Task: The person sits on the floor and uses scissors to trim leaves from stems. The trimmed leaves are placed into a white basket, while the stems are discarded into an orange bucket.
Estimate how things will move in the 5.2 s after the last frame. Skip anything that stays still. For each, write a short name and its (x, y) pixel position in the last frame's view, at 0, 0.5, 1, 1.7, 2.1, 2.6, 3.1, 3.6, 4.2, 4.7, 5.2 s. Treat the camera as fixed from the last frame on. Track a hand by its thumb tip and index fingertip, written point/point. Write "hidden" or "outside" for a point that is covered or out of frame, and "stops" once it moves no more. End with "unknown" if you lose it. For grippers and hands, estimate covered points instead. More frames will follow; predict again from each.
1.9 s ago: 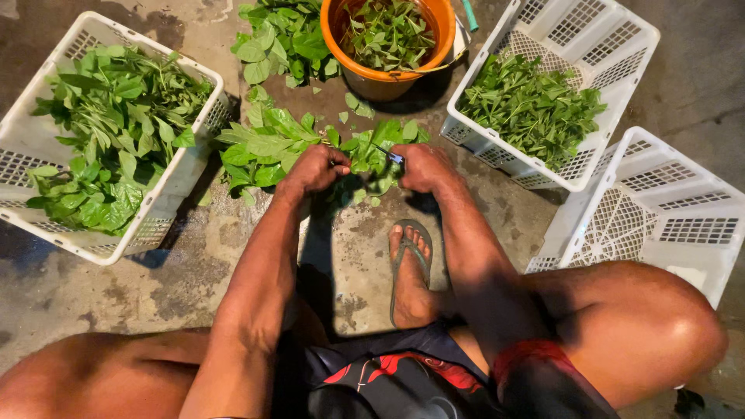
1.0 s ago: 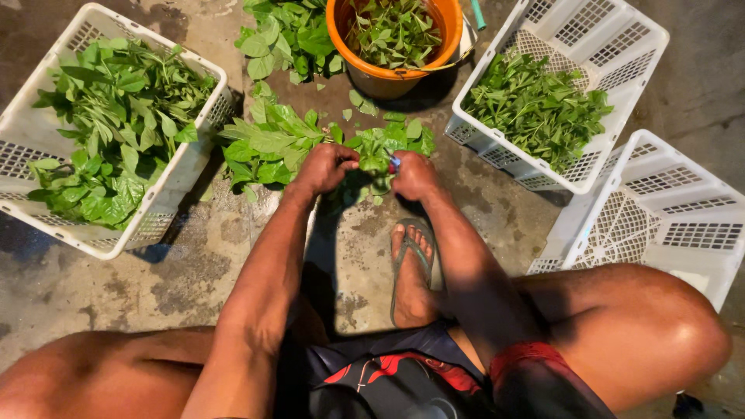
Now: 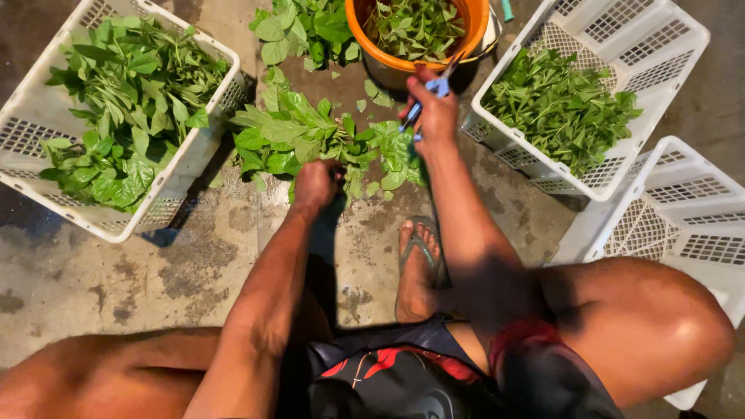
blue-handled scissors: (436, 87) (398, 150) (381, 152) (365, 163) (365, 166) (372, 161) (381, 148) (392, 146) (381, 166) (401, 141) (414, 116)
small leafy sprig: hidden (349, 173) (346, 139) (331, 146) (332, 153) (342, 148) (341, 146) (345, 143) (353, 139) (366, 140) hidden
left hand: (338, 174)/(339, 166) (342, 178)/(343, 177) (335, 130)/(337, 124) (331, 142)/(335, 132) (333, 144)/(337, 142) (334, 142)/(340, 136) (335, 130)/(341, 131) (340, 130)/(347, 128) (349, 128)/(353, 124) (356, 142)/(359, 140) (363, 208)/(351, 197)
right hand: (411, 81)/(417, 71) (378, 159)/(382, 150) (376, 156)/(374, 170) (356, 167)/(370, 185) (357, 172)/(371, 191) (365, 165)/(378, 184) (373, 162)/(377, 150) (377, 159)/(391, 154) (374, 185)/(379, 169) (378, 152)/(381, 151) (399, 123)/(398, 123)

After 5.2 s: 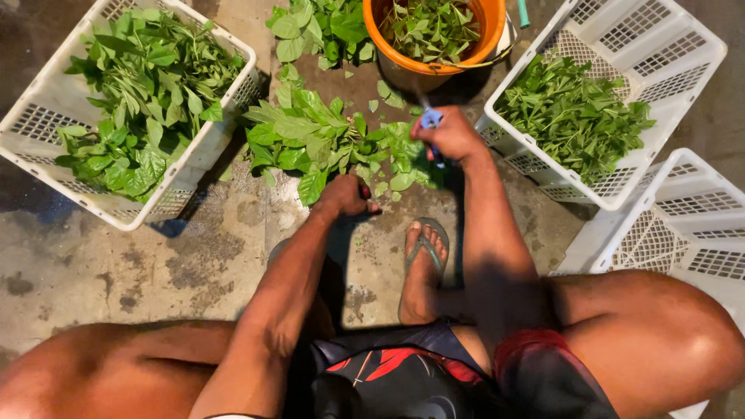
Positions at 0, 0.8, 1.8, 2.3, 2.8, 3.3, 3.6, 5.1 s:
blue-handled scissors: (431, 120) (420, 135) (402, 138) (409, 146) (419, 144) (416, 152) (414, 155) (402, 139)
small leafy sprig: hidden (339, 133) (375, 138) (375, 136) (389, 140) (383, 142) (382, 154) (384, 146)
left hand: (373, 209)/(362, 197) (335, 149)/(336, 146) (362, 127)/(366, 128) (369, 134)/(373, 128) (373, 136)/(375, 139) (370, 142)/(369, 146) (371, 152)/(369, 159) (370, 178)/(371, 178)
right hand: (416, 126)/(414, 126) (398, 136)/(399, 133) (396, 158)/(403, 138) (399, 168)/(407, 148) (413, 169)/(420, 150) (415, 176)/(415, 154) (415, 173)/(413, 166) (397, 157)/(392, 143)

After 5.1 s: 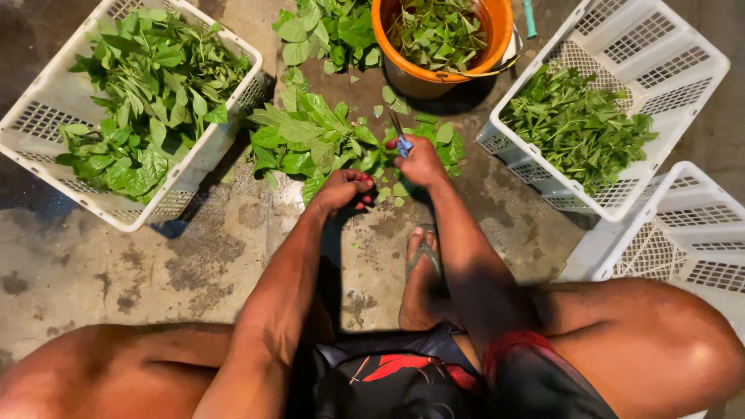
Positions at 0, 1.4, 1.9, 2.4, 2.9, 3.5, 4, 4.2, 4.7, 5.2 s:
blue-handled scissors: (403, 144) (430, 134) (389, 173) (392, 167) (399, 166) (404, 154) (400, 157) (415, 156) (413, 163) (406, 165)
sprig with long broad leaves: hidden (364, 144) (353, 124) (369, 136) (361, 125) (357, 131) (372, 136) (376, 143) (377, 159) (378, 158)
left hand: (370, 183)/(370, 183) (368, 158)/(370, 150) (348, 142)/(341, 130) (356, 142)/(356, 137) (356, 138)/(356, 131) (352, 148)/(356, 138) (362, 156)/(366, 143) (361, 158)/(366, 148) (368, 166)/(369, 159) (367, 160)/(371, 159)
right hand: (397, 162)/(392, 148) (414, 152)/(407, 126) (380, 187)/(381, 176) (382, 185)/(383, 185) (401, 189)/(398, 174) (404, 179)/(405, 170) (398, 182)/(402, 164) (419, 184)/(416, 171) (418, 183)/(415, 172) (390, 170)/(390, 167)

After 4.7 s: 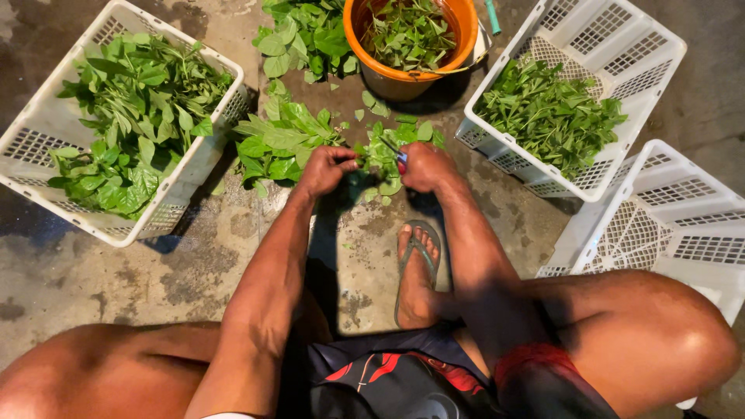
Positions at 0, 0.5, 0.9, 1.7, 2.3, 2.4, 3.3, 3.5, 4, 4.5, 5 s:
blue-handled scissors: (399, 157) (393, 160) (377, 176) (378, 178) (408, 158) (400, 158) (400, 134) (393, 145) (382, 150) (395, 144) (392, 149)
sprig with long broad leaves: (365, 157) (365, 155) (363, 157) (364, 160) (362, 162) (366, 173) hidden hidden hidden hidden hidden
small leafy sprig: hidden hidden hidden hidden hidden hidden (329, 131) (330, 131) (347, 121) (363, 138) (363, 153)
left hand: (357, 164)/(358, 157) (355, 158)/(360, 157) (353, 153)/(358, 157) (356, 159)/(361, 161) (357, 170)/(357, 169) (359, 174)/(360, 174) (320, 133)/(322, 131) (325, 136)/(327, 134) (340, 127)/(339, 120) (348, 141)/(352, 136) (349, 151)/(353, 151)
right hand: (406, 176)/(402, 165) (378, 166)/(377, 163) (370, 173)/(373, 191) (370, 177)/(376, 195) (390, 167)/(399, 144) (382, 168)/(391, 151) (377, 135)/(382, 124) (373, 147)/(376, 137) (376, 165)/(374, 144) (384, 159)/(388, 148) (397, 168)/(393, 154)

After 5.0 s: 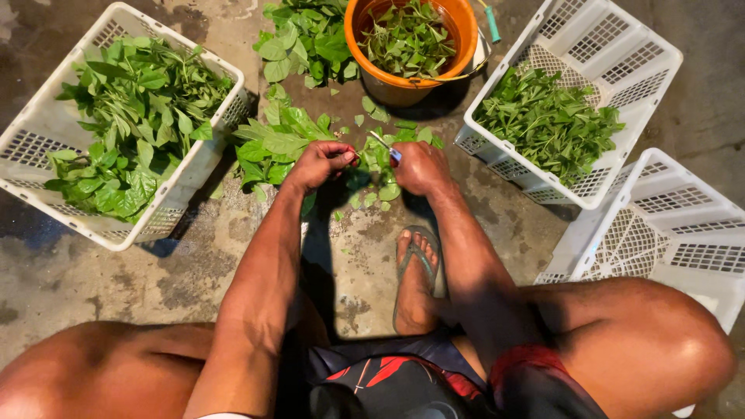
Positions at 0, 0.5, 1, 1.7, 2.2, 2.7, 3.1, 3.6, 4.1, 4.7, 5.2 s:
blue-handled scissors: (393, 154) (390, 164) (376, 151) (417, 132) (429, 128) (430, 128) (427, 129) (408, 136) (407, 135) (406, 135) (379, 154)
small leafy sprig: (364, 157) (369, 181) (361, 158) hidden hidden hidden hidden hidden hidden hidden hidden
small leafy sprig: hidden hidden hidden (370, 147) (387, 149) (389, 149) (386, 147) (383, 152) (378, 143) (373, 142) (362, 144)
left hand: (350, 155)/(354, 155) (356, 190)/(361, 187) (360, 217)/(365, 213) (347, 154)/(349, 134) (372, 155)/(378, 137) (378, 157)/(379, 141) (374, 156)/(375, 148) (371, 159)/(372, 152) (365, 146)/(365, 137) (360, 136)/(360, 129) (354, 132)/(360, 126)
right hand: (398, 172)/(394, 159) (378, 177)/(382, 177) (363, 159)/(367, 146) (404, 142)/(398, 136) (416, 139)/(409, 132) (416, 136)/(410, 129) (410, 138)/(406, 128) (383, 150)/(392, 128) (385, 148)/(389, 139) (388, 140)/(386, 140) (372, 154)/(377, 172)

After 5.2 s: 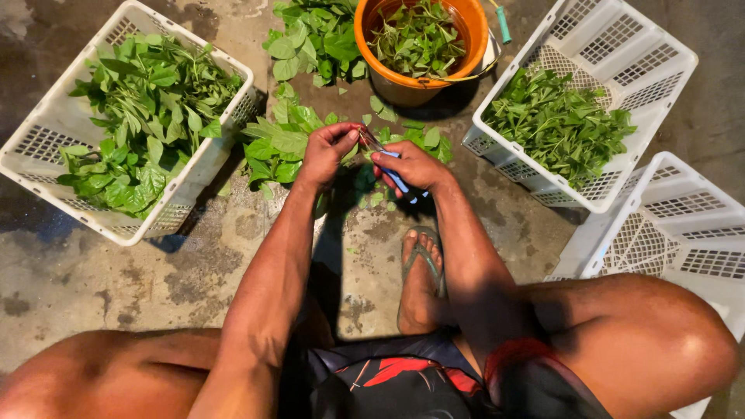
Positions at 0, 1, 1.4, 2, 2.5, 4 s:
left hand: (357, 133)/(363, 127) (365, 140)/(361, 125) (357, 135)/(350, 131) (355, 138)/(351, 140) (357, 142)/(351, 142) (346, 133)/(352, 135)
right hand: (374, 156)/(379, 174) (379, 147)/(383, 165) (369, 156)/(370, 173) (366, 156)/(368, 173) (363, 155)/(369, 173) (380, 171)/(385, 157)

